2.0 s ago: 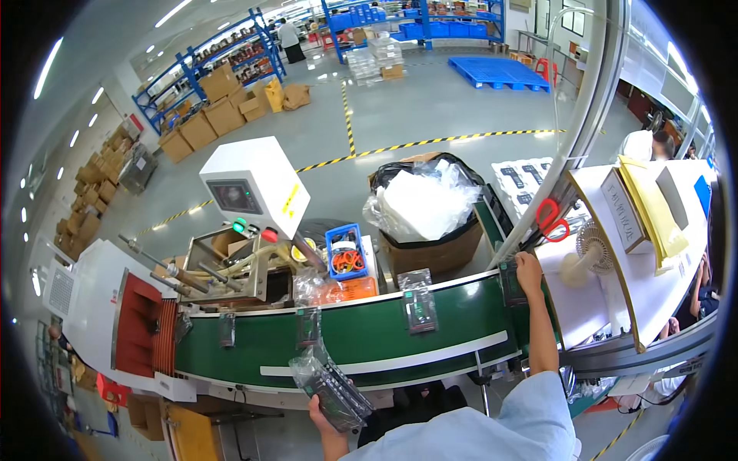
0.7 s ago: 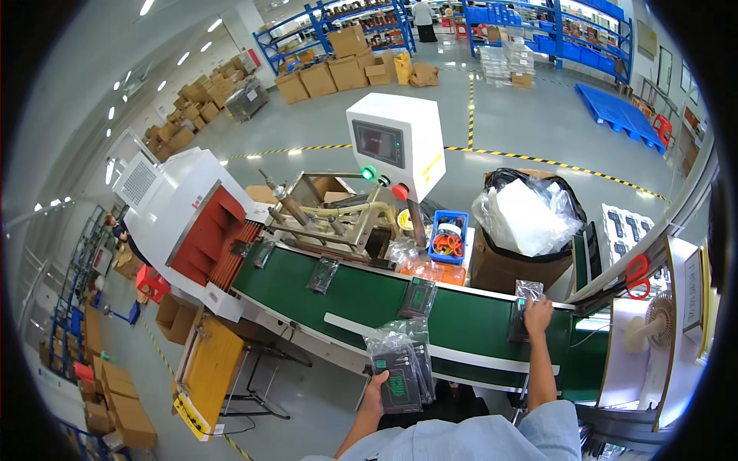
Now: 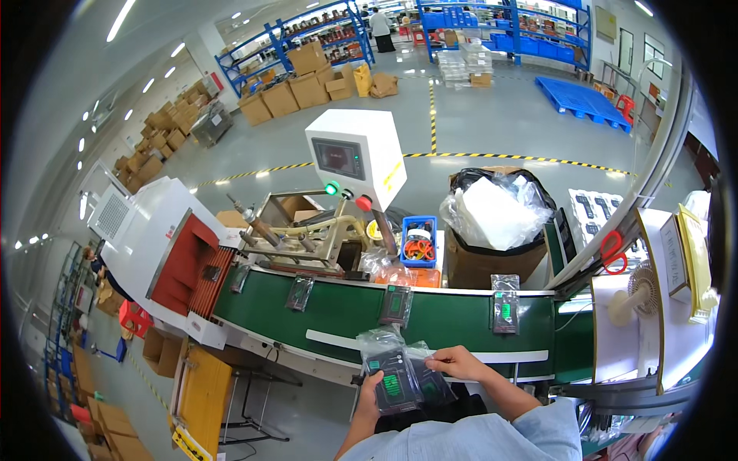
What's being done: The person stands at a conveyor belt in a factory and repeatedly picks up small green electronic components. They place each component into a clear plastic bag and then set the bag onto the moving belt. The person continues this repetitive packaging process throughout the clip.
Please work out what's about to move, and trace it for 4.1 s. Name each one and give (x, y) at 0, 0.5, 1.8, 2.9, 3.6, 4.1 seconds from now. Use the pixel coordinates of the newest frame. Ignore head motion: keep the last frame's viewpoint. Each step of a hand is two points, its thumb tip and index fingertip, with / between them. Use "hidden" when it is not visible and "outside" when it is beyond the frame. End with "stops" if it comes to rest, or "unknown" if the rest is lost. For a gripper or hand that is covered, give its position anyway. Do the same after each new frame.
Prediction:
stack of bagged packages: (392, 377) (395, 360) (380, 368) (405, 368) (408, 364) (395, 359)
bagged black and green package: (431, 378) (484, 357) (525, 306) (515, 312) stops
left hand: (380, 375)/(393, 368) (379, 357)/(395, 351) (362, 365)/(377, 357) (392, 371)/(402, 368) (399, 371)/(408, 364) (378, 323)/(393, 313)
right hand: (430, 367)/(434, 370) (477, 330)/(473, 332) (532, 292)/(532, 295) (423, 350)/(416, 351) (439, 348)/(433, 343) (436, 359)/(430, 353)

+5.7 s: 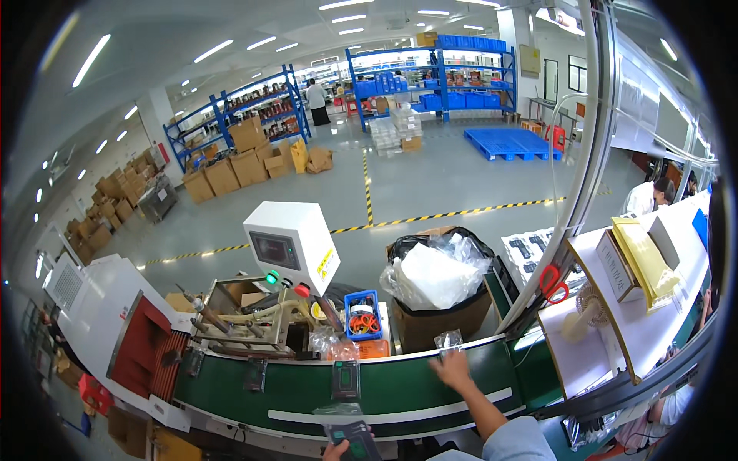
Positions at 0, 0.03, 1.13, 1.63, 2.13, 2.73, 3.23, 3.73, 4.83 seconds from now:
stack of bagged packages: (351, 438) (353, 437) (384, 440) (386, 442) (466, 372) (452, 366) (341, 374) stops
bagged black and green package: (451, 352) (367, 382) stops
stack of bagged packages: hidden hidden hidden hidden hidden hidden hidden (569, 428) (604, 415)
left hand: (363, 448)/(365, 440) (368, 449)/(371, 441) (373, 448)/(380, 443) (379, 438)/(387, 431) (381, 437)/(387, 428) (384, 447)/(390, 443) (397, 450)/(404, 447) (528, 452)/(528, 446) (590, 407)/(588, 394)
right hand: (432, 364)/(442, 357) (424, 375)/(430, 368) (412, 423)/(410, 421) (408, 428)/(401, 423) (482, 350)/(478, 352) (462, 346)/(462, 350) (467, 379)/(469, 377) outside (598, 432)/(599, 432)

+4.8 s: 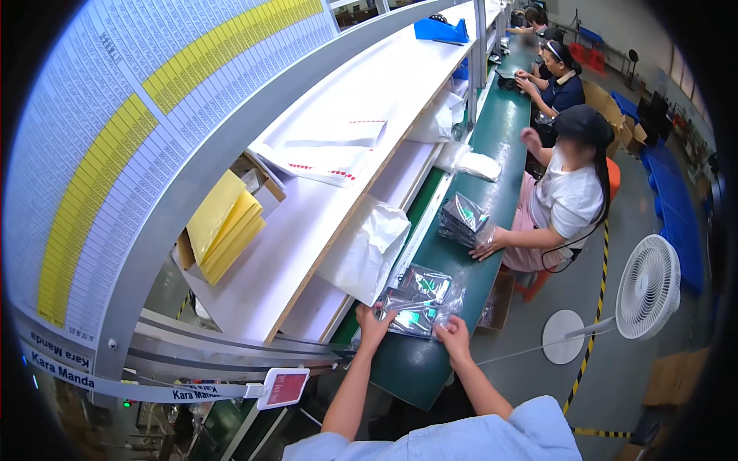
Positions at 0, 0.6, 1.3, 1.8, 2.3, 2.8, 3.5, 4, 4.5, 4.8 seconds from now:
stack of bagged packages: (412, 318) (414, 318) (402, 408) (345, 459) outside outside outside outside outside outside
bagged black and green package: hidden hidden hidden hidden outside (248, 414) (241, 401) (214, 424) stops
bagged black and green package: hidden hidden hidden hidden hidden hidden hidden hidden outside (175, 436)
left hand: (394, 315)/(380, 306) (406, 317)/(398, 317) (399, 408)/(401, 388) outside/(367, 456) outside outside outside outside outside outside/(215, 457)
right hand: (434, 329)/(444, 321) (432, 325)/(431, 322) (416, 401)/(408, 377) (337, 435)/(334, 416) (279, 454)/(280, 450) (238, 390)/(241, 391) (231, 383)/(235, 379) (223, 452)/(227, 452) (220, 443)/(224, 444) (222, 399)/(227, 400)

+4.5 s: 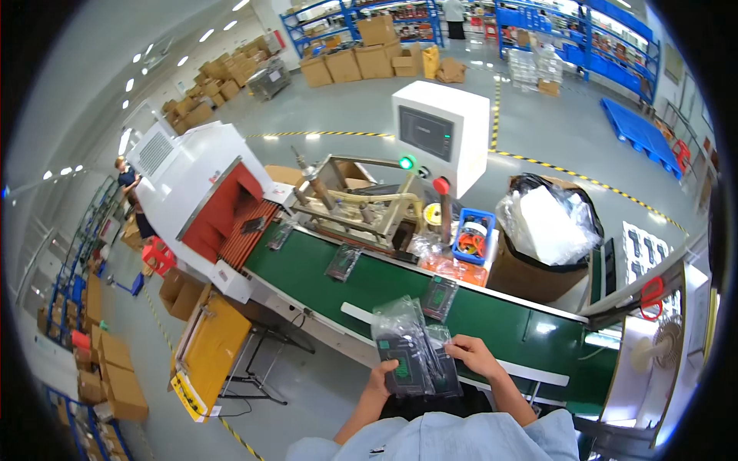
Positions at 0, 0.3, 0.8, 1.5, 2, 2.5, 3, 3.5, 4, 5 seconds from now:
stack of bagged packages: (406, 355) (408, 340) (404, 362) (412, 366) (394, 363) (379, 345) (407, 359) (404, 365) (414, 376) (406, 339)
bagged black and green package: (443, 363) (501, 346) (544, 324) (356, 248) stops
bagged black and green package: hidden hidden hidden hidden (435, 381) (536, 334) (532, 327) (539, 322) (441, 297) (441, 297)
left hand: (393, 363)/(407, 351) (388, 347)/(406, 333) (382, 362)/(400, 353) (399, 371)/(413, 365) (379, 366)/(394, 358) (359, 347)/(381, 326) (391, 361)/(412, 349) (391, 365)/(408, 360) (401, 376)/(416, 371) (388, 338)/(410, 319)
right hand: (449, 348)/(446, 348) (512, 328)/(508, 330) (554, 313)/(553, 314) (442, 347)/(436, 342) (438, 356)/(434, 355) (557, 316)/(553, 317) (550, 311)/(550, 314) (556, 302)/(561, 305) (436, 357)/(430, 356) (589, 323)/(586, 327)

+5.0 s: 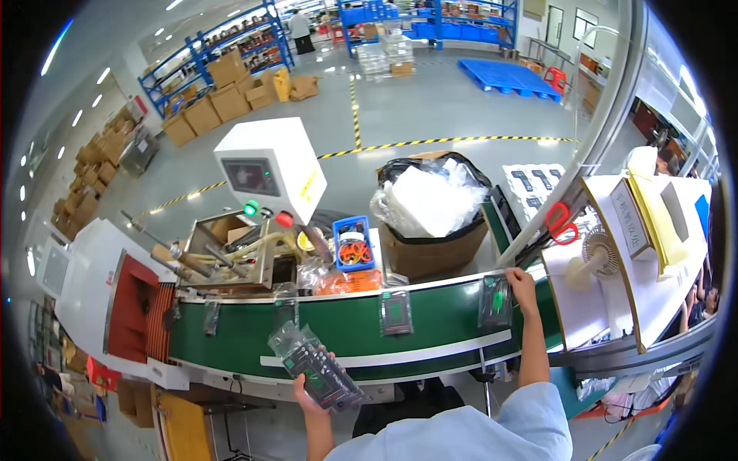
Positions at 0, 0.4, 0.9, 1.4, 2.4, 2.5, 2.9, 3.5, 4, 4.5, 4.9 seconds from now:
stack of bagged packages: (319, 371) (342, 377) (350, 376) (370, 381) (332, 371) (312, 365) (311, 371) (336, 374) (359, 374) (384, 387) (366, 388)
bagged black and green package: (496, 301) (478, 296) (453, 300) (346, 314) stops
bagged black and green package: hidden hidden hidden hidden (367, 400) (390, 386) (517, 282) (474, 291) (451, 297) (419, 305) (419, 305)
left hand: (301, 378)/(316, 351) (325, 380)/(344, 360) (335, 381)/(347, 368) (360, 385)/(370, 375) (319, 376)/(335, 357) (301, 375)/(319, 354) (304, 378)/(314, 358) (331, 379)/(342, 361) (353, 381)/(359, 369) (375, 399)/(379, 389) (361, 396)/(368, 387)
right hand: (506, 275)/(505, 279) (484, 274)/(485, 276) (461, 278)/(466, 279) (387, 344)/(386, 345) (400, 367)/(399, 366) (418, 354)/(417, 354) (521, 257)/(520, 258) (476, 275)/(477, 277) (455, 278)/(462, 273) (379, 368)/(372, 361) (393, 345)/(386, 340)

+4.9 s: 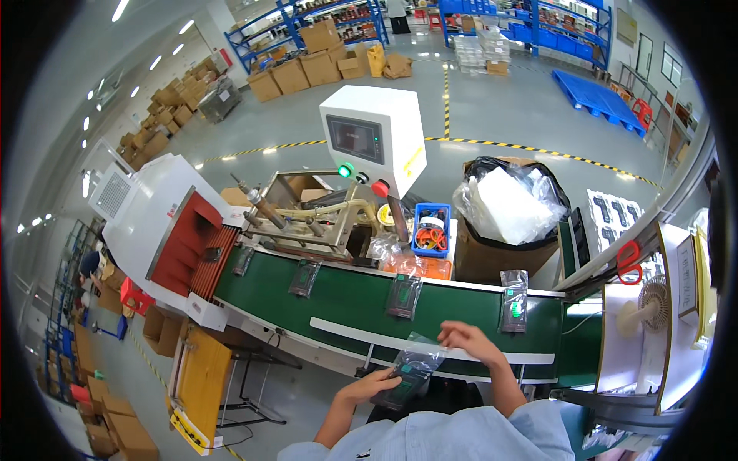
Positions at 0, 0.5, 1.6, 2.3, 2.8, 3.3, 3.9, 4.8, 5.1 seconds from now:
stack of bagged packages: (407, 373) (410, 373) (543, 309) (520, 297) (509, 303) stops
stack of bagged packages: hidden hidden hidden hidden hidden (593, 415) (582, 416) (535, 443) (506, 449)
left hand: (401, 380)/(409, 373) (404, 377)/(412, 373) (411, 364)/(419, 363) (391, 382)/(403, 378) (411, 416)/(421, 417) (552, 435)/(555, 420) (577, 406)/(568, 397) (510, 452)/(514, 446) outside/(479, 446)
right hand: (448, 337)/(442, 332) (475, 340)/(474, 336) (557, 291)/(556, 294) (527, 284)/(532, 283) (506, 406)/(510, 399) (555, 451)/(554, 451) (580, 425)/(575, 425) (553, 450)/(552, 439) (515, 448)/(511, 436)

